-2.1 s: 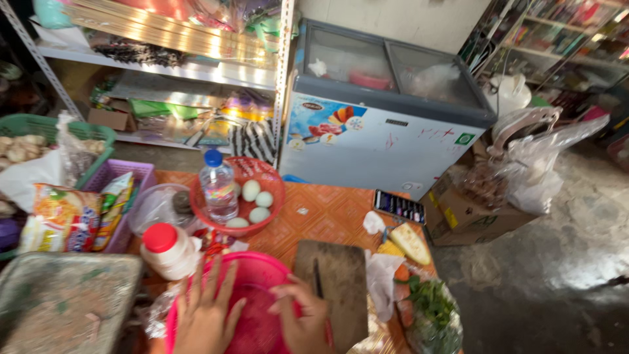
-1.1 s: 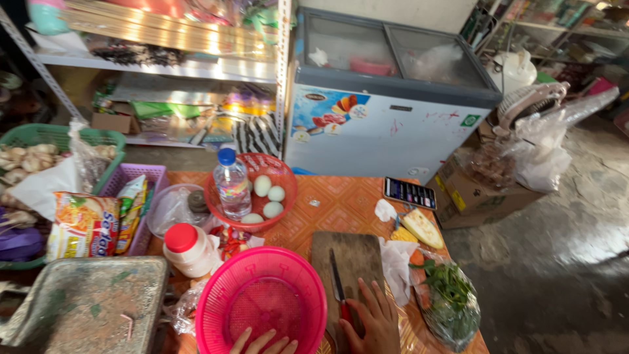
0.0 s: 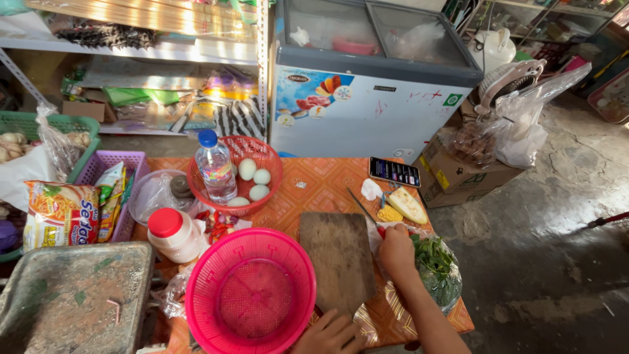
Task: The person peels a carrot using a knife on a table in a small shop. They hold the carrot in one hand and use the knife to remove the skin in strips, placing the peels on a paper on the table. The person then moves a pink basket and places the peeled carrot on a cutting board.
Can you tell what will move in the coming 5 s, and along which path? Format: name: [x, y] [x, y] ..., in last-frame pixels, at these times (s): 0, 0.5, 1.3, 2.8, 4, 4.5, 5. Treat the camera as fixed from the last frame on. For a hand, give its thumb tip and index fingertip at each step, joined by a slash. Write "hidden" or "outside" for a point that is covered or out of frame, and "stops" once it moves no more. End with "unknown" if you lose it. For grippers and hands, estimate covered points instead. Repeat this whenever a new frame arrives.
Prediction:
pink plastic colander basket: [251, 292] [251, 292] [246, 294] [341, 199] stops
wooden cutting board: [336, 261] [334, 246] [325, 251] stops
red-handled knife: [370, 215] [462, 222] [368, 289] [411, 207] [378, 233] [285, 275] [290, 282]
white sheet of paper: [376, 239] [420, 259] [334, 303] [328, 311] [278, 304] [278, 299] [278, 299]
carrot: [404, 242] [404, 242] [404, 242] [406, 254] [333, 273] [253, 300] [264, 293]
left hand: [353, 348]/[362, 337] [339, 328]/[346, 312] [255, 353]/[259, 339] [316, 309]/[306, 301] [260, 309]/[251, 280] [279, 319]/[268, 294] [282, 314]/[285, 291]
right hand: [385, 239]/[386, 236] [437, 254]/[440, 252] [356, 308]/[354, 291] [394, 231]/[415, 227] [367, 261]/[370, 253] [315, 309]/[308, 296] [320, 332]/[316, 311]

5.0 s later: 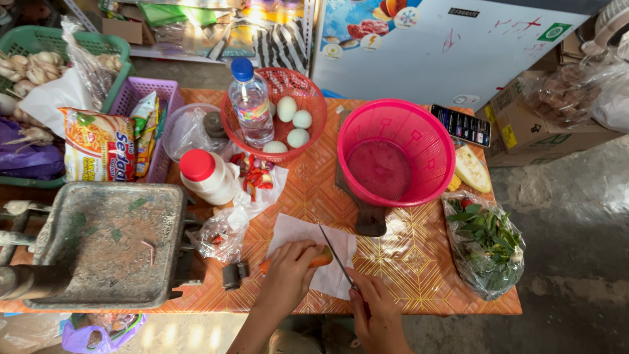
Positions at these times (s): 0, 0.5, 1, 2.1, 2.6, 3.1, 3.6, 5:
red-handled knife: [340, 262] [335, 256] [328, 247] [321, 238] [332, 257] [332, 261] [333, 252] [317, 242]
carrot: [303, 261] [304, 256] [303, 257] [307, 255] [299, 253] [289, 259] [283, 272] [281, 267]
left hand: [315, 268]/[321, 246] [321, 265]/[319, 244] [320, 265]/[319, 247] [320, 265]/[317, 244] [307, 266]/[299, 234] [281, 279]/[275, 262] [290, 289]/[284, 244] [286, 288]/[282, 249]
right hand: [353, 292]/[351, 271] [350, 290]/[345, 270] [345, 278]/[339, 261] [339, 272]/[334, 256] [344, 282]/[344, 259] [351, 288]/[337, 261] [351, 274]/[339, 256] [329, 258]/[317, 242]

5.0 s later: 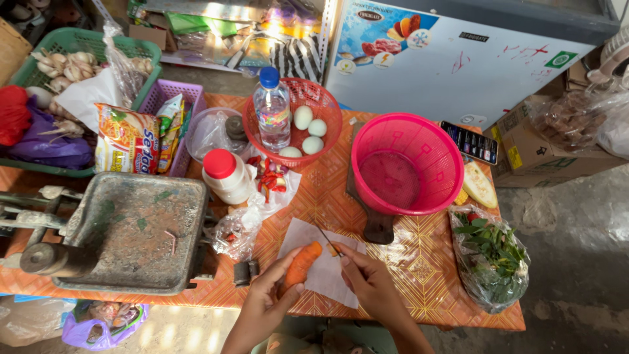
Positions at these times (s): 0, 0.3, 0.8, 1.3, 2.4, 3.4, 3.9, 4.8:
red-handled knife: [332, 246] [328, 247] [337, 245] [321, 261] [318, 268] [315, 274] [302, 258] [302, 255]
carrot: [301, 265] [297, 262] [298, 236] [314, 235] [312, 233] [311, 240] [310, 247] [309, 259]
left hand: [302, 288]/[299, 250] [303, 283]/[292, 246] [285, 232]/[303, 226] [299, 227]/[318, 232] [293, 229]/[308, 221] [295, 240]/[306, 227] [297, 248]/[306, 234] [296, 257]/[308, 240]
right hand: [343, 262]/[332, 246] [342, 273]/[333, 249] [346, 265]/[335, 265] [348, 282]/[342, 257] [350, 288]/[340, 263] [348, 293]/[335, 270] [334, 281]/[322, 256] [331, 278]/[321, 251]

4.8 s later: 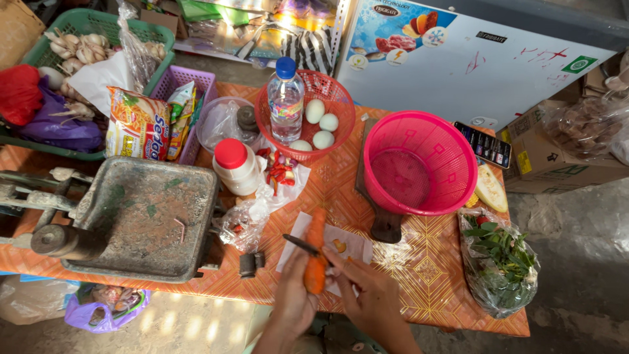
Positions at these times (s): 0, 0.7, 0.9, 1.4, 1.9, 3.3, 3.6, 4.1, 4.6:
red-handled knife: [310, 249] [325, 231] [329, 238] [329, 264] [317, 266] [316, 256] [317, 241] [316, 249] [317, 265]
carrot: [316, 253] [311, 268] [289, 261] [296, 259] [302, 262] [317, 274] [321, 284] [312, 282] [313, 280]
left hand: [303, 251]/[315, 234] [298, 264]/[309, 250] [276, 259]/[286, 244] [283, 257]/[295, 242] [290, 261]/[301, 244] [302, 269]/[320, 254] [309, 273]/[327, 257] [301, 274]/[317, 257] [300, 273]/[314, 262]
right hand: [338, 273]/[329, 245] [344, 254]/[338, 232] [348, 266]/[340, 240] [345, 280]/[342, 258] [335, 279]/[330, 263] [345, 282]/[333, 254] [343, 268]/[331, 240] [335, 263]/[327, 235] [334, 277]/[329, 230]

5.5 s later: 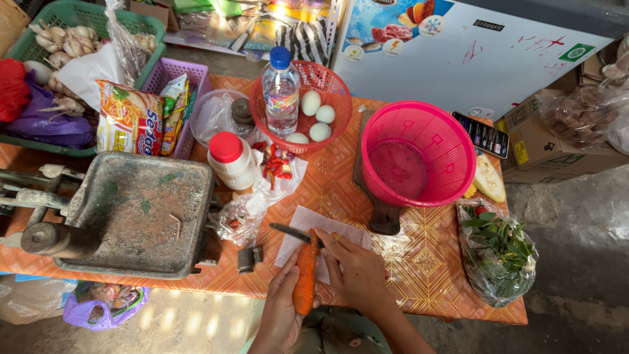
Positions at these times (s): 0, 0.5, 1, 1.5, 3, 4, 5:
red-handled knife: [301, 235] [320, 225] [308, 255] [312, 241] [307, 232] [328, 230] [309, 232]
carrot: [306, 273] [288, 267] [302, 268] [310, 273] [311, 272] [287, 262] [307, 277]
left hand: [295, 267]/[306, 248] [275, 263]/[285, 242] [293, 265]/[300, 243] [301, 269]/[307, 245] [310, 274]/[308, 243] [272, 256]/[288, 245] [297, 269]/[311, 249]
right hand: [327, 253]/[319, 227] [344, 252]/[333, 226] [325, 267]/[329, 217] [330, 256]/[328, 218] [331, 250]/[328, 222] [348, 251]/[343, 245] [335, 248]/[328, 225]

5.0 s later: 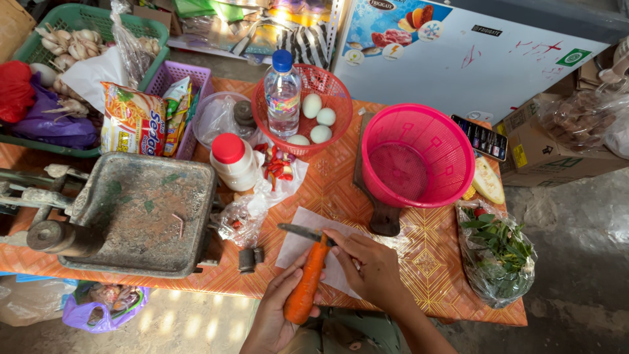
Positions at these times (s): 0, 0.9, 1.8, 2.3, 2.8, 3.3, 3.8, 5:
red-handled knife: [310, 234] [348, 243] [316, 262] [321, 257] [320, 264] [317, 249] [323, 225] [319, 254]
carrot: [308, 279] [296, 273] [307, 286] [308, 288] [307, 285] [307, 288] [289, 271] [308, 283]
left hand: [297, 271]/[311, 251] [297, 274]/[296, 246] [298, 276]/[314, 268] [301, 279]/[315, 264] [297, 275]/[313, 263] [298, 274]/[315, 255] [281, 262]/[294, 249] [303, 278]/[310, 260]
right hand: [336, 250]/[328, 227] [343, 257]/[342, 256] [336, 271]/[328, 235] [336, 267]/[327, 235] [337, 271]/[326, 232] [334, 261]/[326, 236] [349, 254]/[341, 225] [336, 267]/[330, 238]

